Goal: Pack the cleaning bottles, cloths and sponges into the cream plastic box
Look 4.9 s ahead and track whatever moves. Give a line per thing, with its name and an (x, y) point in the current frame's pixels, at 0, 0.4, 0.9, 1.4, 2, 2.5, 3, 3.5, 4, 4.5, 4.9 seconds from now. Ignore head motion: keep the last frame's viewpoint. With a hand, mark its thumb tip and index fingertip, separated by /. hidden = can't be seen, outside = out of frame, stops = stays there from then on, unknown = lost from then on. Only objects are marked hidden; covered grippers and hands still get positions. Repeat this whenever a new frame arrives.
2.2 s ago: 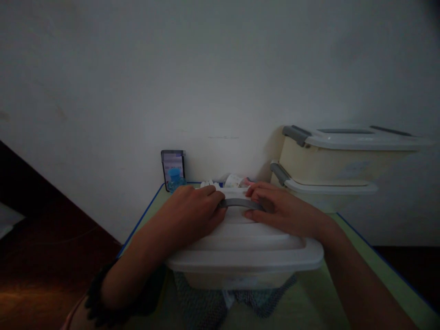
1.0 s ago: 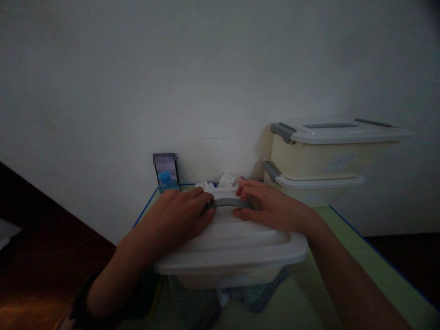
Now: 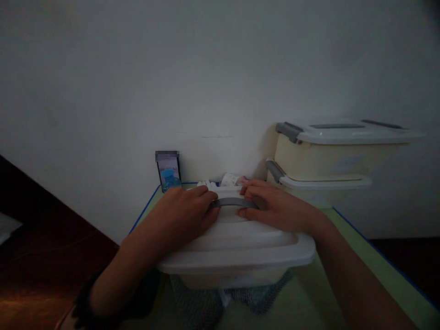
white lid with grey handle: (234, 227) (231, 229) (235, 221) (337, 211) (381, 250) (352, 261) (368, 261) stops
left hand: (217, 206)/(214, 204) (217, 207)/(213, 205) (213, 206)/(217, 198) (214, 196)/(223, 179) (222, 226)/(226, 212) (222, 230)/(226, 218) (218, 220)/(227, 208) (218, 212)/(222, 199) (217, 213)/(223, 203) stops
right hand: (239, 213)/(242, 207) (239, 213)/(239, 206) (247, 209)/(253, 201) (349, 198)/(354, 202) (388, 245)/(373, 236) (356, 256)/(343, 242) (293, 202)/(282, 188) (253, 216)/(247, 205) stops

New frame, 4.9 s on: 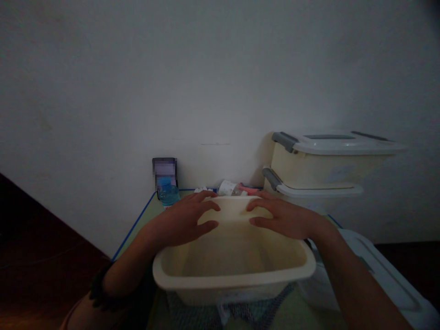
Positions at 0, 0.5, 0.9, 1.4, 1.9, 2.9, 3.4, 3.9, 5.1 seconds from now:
left hand: (216, 223)/(220, 213) (216, 224)/(220, 213) (216, 223)/(220, 213) (215, 223)/(220, 213) (215, 224)/(220, 213) (215, 223)/(221, 214) (208, 211)/(215, 204) (177, 192)/(180, 175) (177, 207)/(177, 175)
right hand: (251, 222)/(246, 214) (251, 222)/(246, 214) (252, 222)/(246, 215) (251, 222)/(246, 214) (251, 221)/(246, 214) (251, 222)/(245, 214) (257, 222)/(249, 215) (254, 220)/(251, 219) (253, 208)/(248, 219)

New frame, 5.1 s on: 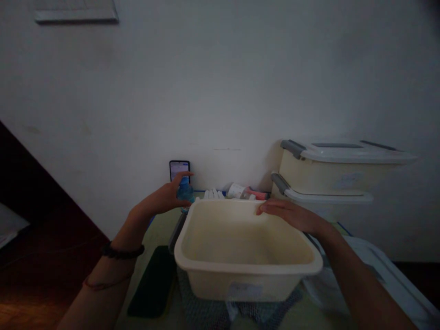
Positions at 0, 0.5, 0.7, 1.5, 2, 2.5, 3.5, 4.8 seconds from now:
clear bottle with blue cap and label: (185, 192) (184, 194) (183, 195) (201, 175) (239, 206) (238, 203) (235, 227) (232, 234)
left hand: (193, 203)/(193, 176) (192, 204)/(189, 176) (192, 208)/(192, 191) (206, 180)/(191, 158) (239, 222)/(231, 187) (231, 198)/(214, 169) (229, 213)/(226, 209) (218, 221)/(219, 225)
right hand: (263, 208)/(257, 219) (262, 209)/(257, 219) (262, 210)/(259, 221) (257, 212)/(250, 191) (246, 242)/(237, 214) (251, 234)/(241, 211) (250, 246)/(246, 239) (247, 237)/(244, 239)

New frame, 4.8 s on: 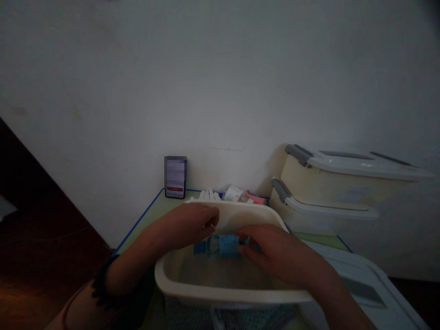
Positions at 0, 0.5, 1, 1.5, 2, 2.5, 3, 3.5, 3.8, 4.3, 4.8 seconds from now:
cream plastic box: (230, 259) (230, 259) (230, 259) (230, 259) (227, 248) (225, 219) (222, 212) (210, 211) (207, 214) (217, 223) (220, 220)
left hand: (211, 227)/(211, 231) (213, 231)/(211, 234) (214, 232)/(212, 235) (208, 205)/(207, 201) (191, 195)/(188, 202) (176, 172)/(184, 175) (181, 173)/(185, 168) (174, 172)/(177, 167) (170, 170)/(176, 167) (169, 170)/(177, 163) (179, 168)/(184, 168)
right hand: (240, 248)/(237, 249) (241, 252)/(237, 251) (242, 253)/(237, 249) (272, 218)/(263, 207) (277, 222)/(261, 201) (279, 188)/(271, 178) (274, 191)/(271, 178) (269, 191)/(262, 181) (270, 190)/(263, 181) (283, 198)/(273, 175) (275, 195)/(268, 180)

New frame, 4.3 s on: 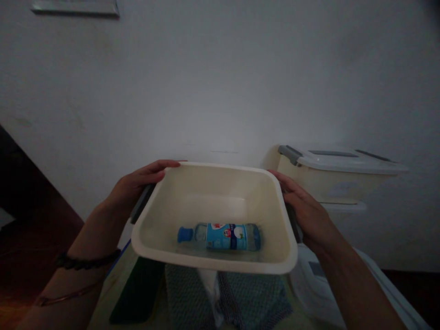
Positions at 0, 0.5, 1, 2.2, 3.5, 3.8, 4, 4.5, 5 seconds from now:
cream plastic box: (216, 218) (219, 217) (215, 218) (209, 226) (206, 234) stops
white fabric gloves: (211, 287) (211, 287) (211, 287) (211, 287) (211, 287) (211, 287) (211, 287) (216, 312) (234, 308)
folded grey-green cloth: (188, 296) (188, 296) (188, 296) (188, 296) (188, 296) (188, 296) (188, 296) (192, 313) (204, 315)
green woven cloth: (254, 297) (254, 297) (254, 297) (254, 297) (254, 297) (254, 297) (254, 297) (267, 294) (268, 311)
left hand: (171, 173)/(178, 166) (179, 171)/(184, 171) (184, 181)/(186, 179) (178, 183)/(184, 185) (190, 205)/(190, 200) (191, 206)/(191, 201) (189, 205)/(189, 201) (186, 200)/(184, 197) (186, 201)/(185, 198)
right hand: (276, 195)/(266, 174) (269, 192)/(263, 179) (262, 191)/(256, 181) (254, 197)/(249, 189) (236, 258)/(225, 258) unknown

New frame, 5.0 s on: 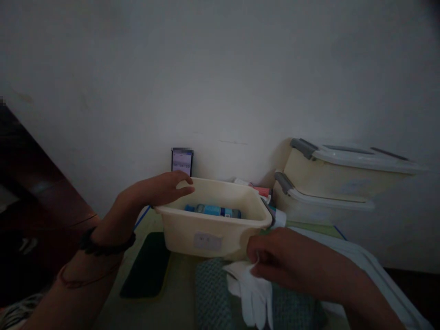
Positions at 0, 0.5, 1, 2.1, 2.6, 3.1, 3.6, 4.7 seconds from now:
white fabric gloves: (252, 290) (274, 248) (254, 226) (233, 230) (253, 223) (249, 226) (271, 225) (270, 250)
left hand: (195, 188)/(192, 186) (202, 187)/(201, 184) (228, 218)/(238, 184) (233, 196)/(231, 193) (230, 198)/(236, 192) (232, 198)/(231, 192) (234, 202)/(235, 202) (213, 198)/(211, 203)
right hand: (261, 272)/(260, 272) (290, 227)/(288, 228) (269, 212)/(270, 215) (257, 219)/(260, 213) (274, 205)/(273, 199) (276, 208)/(272, 198) (289, 199)/(284, 193) (226, 308)/(215, 316)

